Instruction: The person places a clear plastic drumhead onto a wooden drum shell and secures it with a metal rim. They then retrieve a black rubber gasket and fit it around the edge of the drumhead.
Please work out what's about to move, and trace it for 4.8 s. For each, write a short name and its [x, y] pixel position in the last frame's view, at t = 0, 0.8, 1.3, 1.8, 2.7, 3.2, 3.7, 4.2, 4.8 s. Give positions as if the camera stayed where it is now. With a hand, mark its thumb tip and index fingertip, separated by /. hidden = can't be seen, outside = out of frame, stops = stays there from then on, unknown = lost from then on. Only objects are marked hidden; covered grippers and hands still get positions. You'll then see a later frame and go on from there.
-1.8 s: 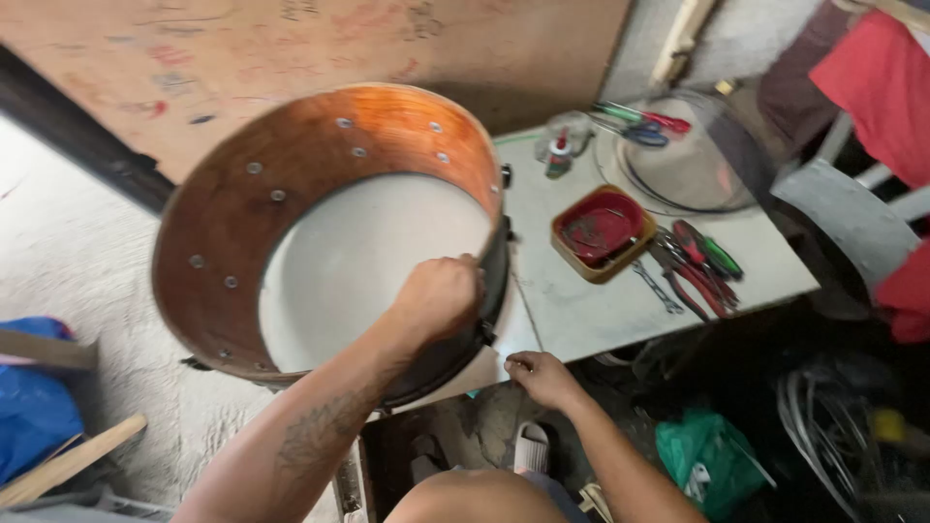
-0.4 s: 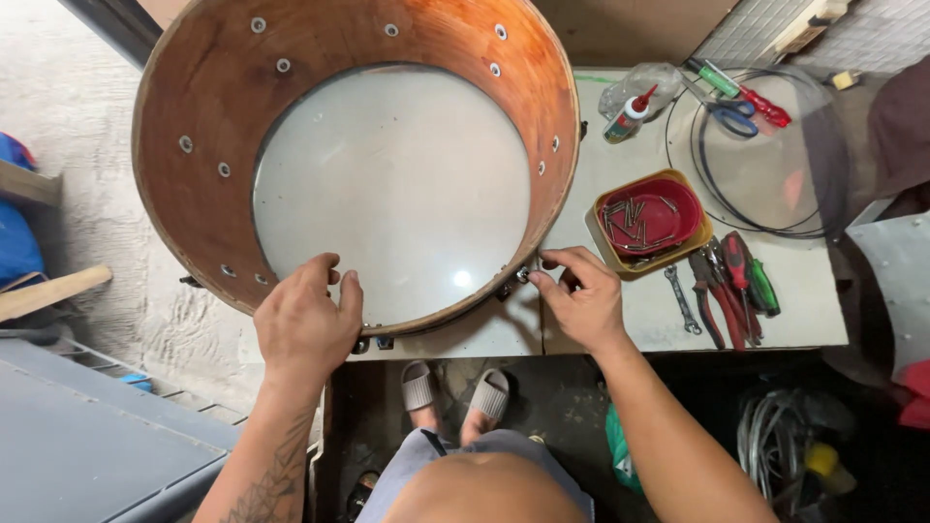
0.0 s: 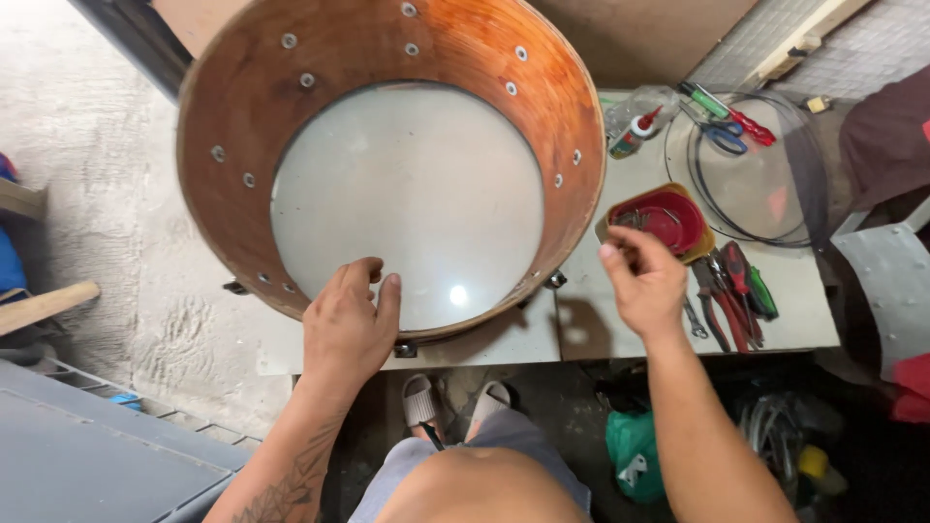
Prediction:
wooden drum shell: [392, 160] [404, 169] [409, 160] [413, 162] [426, 217] stops
left hand: [390, 279]/[376, 268] [258, 220]/[174, 199] stops
right hand: [606, 247]/[611, 231] [608, 161]/[601, 156] [617, 173]/[609, 158] [617, 166]/[610, 155] [834, 280]/[818, 269] outside outside outside outside

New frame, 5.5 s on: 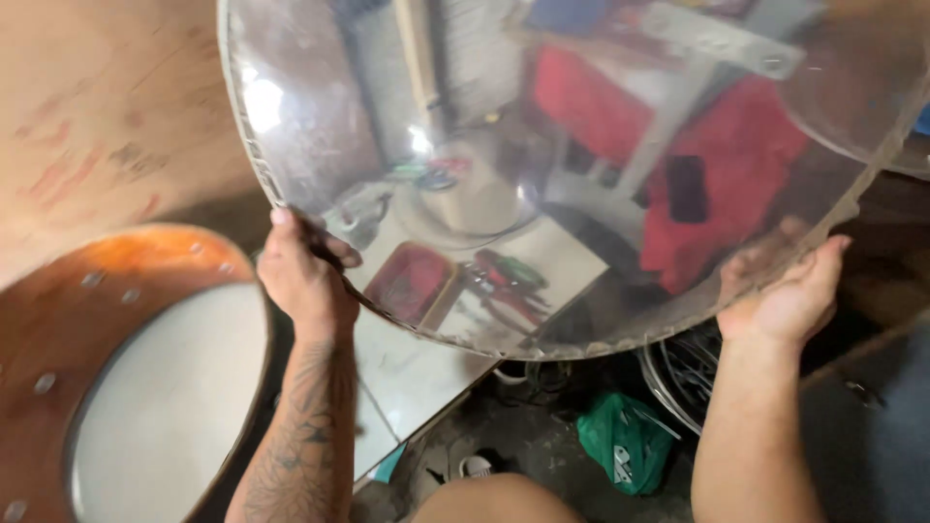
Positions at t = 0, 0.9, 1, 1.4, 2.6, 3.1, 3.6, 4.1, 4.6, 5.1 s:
large clear plastic drumhead: [567, 102] [153, 264] [132, 290] [77, 323] outside outside [109, 421] [112, 408] [93, 413] [121, 401]
left hand: [274, 214]/[325, 230] outside outside outside outside outside outside outside outside outside
right hand: [848, 245]/[789, 223] [480, 246]/[457, 245] [458, 260]/[439, 259] [420, 287]/[403, 285] [289, 369]/[277, 359] [279, 333]/[269, 320] [301, 321]/[314, 307] [292, 328]/[305, 310] [281, 330]/[279, 301] [295, 320]/[305, 296]

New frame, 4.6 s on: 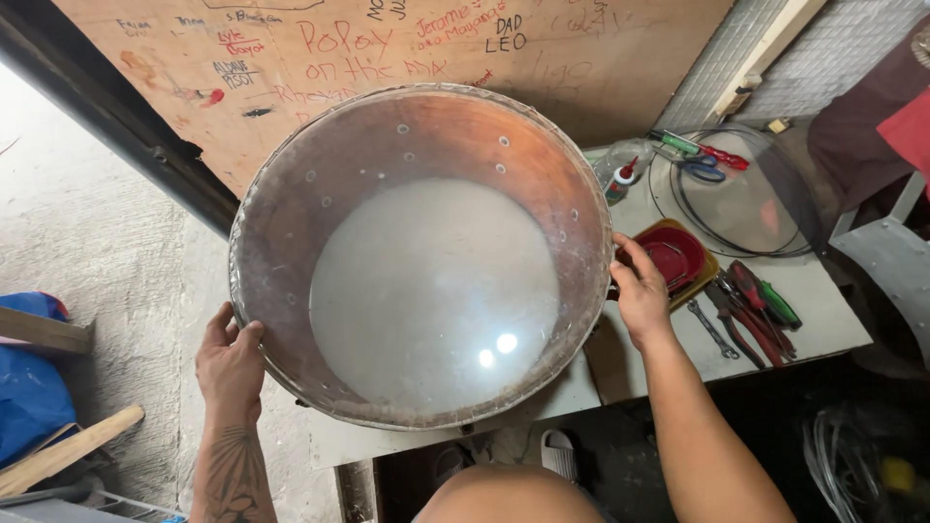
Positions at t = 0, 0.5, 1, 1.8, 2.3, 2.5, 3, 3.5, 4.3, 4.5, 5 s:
large clear plastic drumhead: [420, 256] [434, 253] [447, 245] [450, 242] [436, 259] [431, 260] [427, 260] [422, 259] [422, 260] [418, 259] [423, 267]
left hand: [257, 325]/[229, 306] [231, 321]/[223, 308] [240, 325]/[229, 305] [269, 366]/[250, 351] [266, 379]/[252, 365] [247, 340]/[216, 323] [268, 276]/[242, 259] [232, 265]/[214, 255] [237, 342]/[238, 334] [252, 367]/[251, 362] [210, 296]/[198, 284]
right hand: [612, 260]/[614, 230] [617, 255]/[624, 235] [618, 254]/[620, 239] [620, 210]/[621, 203] [640, 208]/[630, 212] [619, 282]/[635, 263] [601, 296]/[615, 270] [612, 291]/[627, 265] [615, 223]/[613, 214] [601, 192]/[598, 190] [606, 222]/[610, 208]

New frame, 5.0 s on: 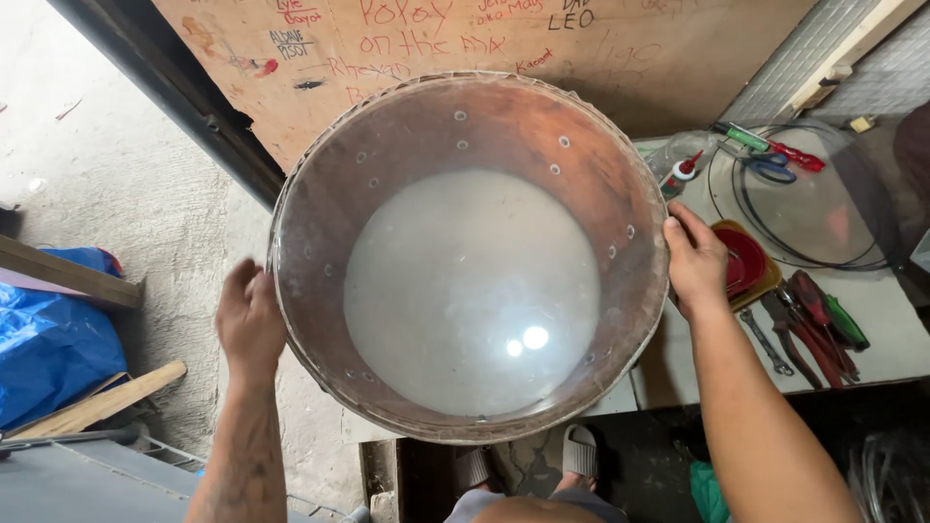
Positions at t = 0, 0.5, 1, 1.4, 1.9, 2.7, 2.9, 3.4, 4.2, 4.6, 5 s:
large clear plastic drumhead: [469, 256] [469, 257] [461, 262] [465, 261] [464, 258] [495, 244] [496, 245] [482, 240] [468, 240] [469, 244] [464, 247]
left hand: [260, 271]/[248, 258] [286, 248]/[278, 233] [267, 231]/[282, 239] [268, 234]/[280, 241] [267, 235]/[284, 247] [262, 254]/[268, 249] [267, 259]/[278, 255] [257, 248]/[273, 272] [265, 258]/[265, 241] [268, 257]/[271, 240] [271, 263]/[267, 243]
right hand: [665, 220]/[671, 206] [661, 220]/[663, 199] [650, 164]/[642, 173] [651, 165]/[641, 190] [649, 174]/[641, 190] [710, 239]/[690, 235] [687, 298]/[692, 278] [682, 295]/[674, 301] [669, 294]/[679, 272] [668, 288]/[678, 261] [671, 287]/[680, 263]

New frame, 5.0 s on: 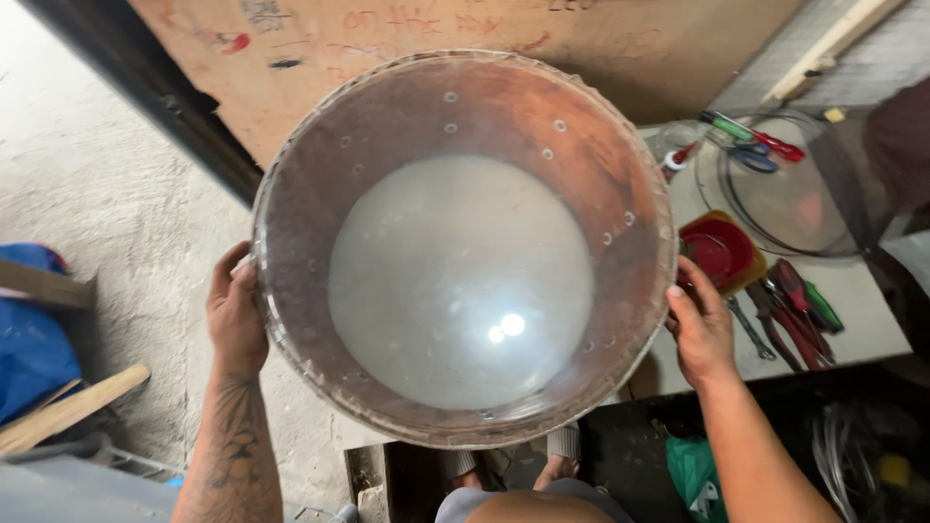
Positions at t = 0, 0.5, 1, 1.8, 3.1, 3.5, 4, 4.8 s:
left hand: [250, 268]/[244, 245] [222, 326]/[234, 310] unknown
right hand: [675, 287]/[683, 262] [714, 320]/[723, 296] [742, 362]/[749, 338] [611, 325]/[613, 303] [672, 376]/[678, 350] [878, 515]/[890, 484] outside outside

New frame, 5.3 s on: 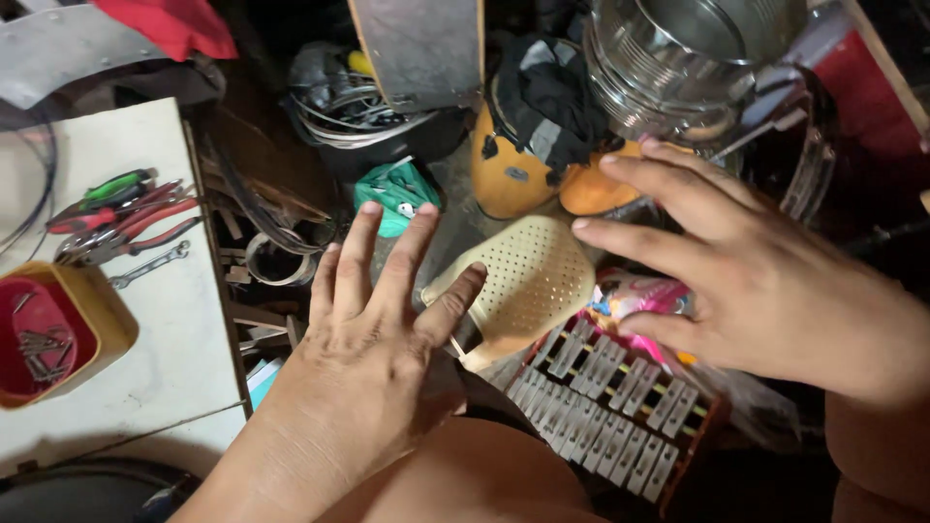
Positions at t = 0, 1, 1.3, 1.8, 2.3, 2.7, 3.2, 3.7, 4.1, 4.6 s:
left hand: [462, 396]/[480, 269] [333, 294]/[308, 190] [322, 159]/[316, 58] [373, 46]/outside outside outside unknown
right hand: [627, 321]/[585, 231] [476, 168]/[400, 80] [438, 69]/outside outside outside outside outside outside outside outside

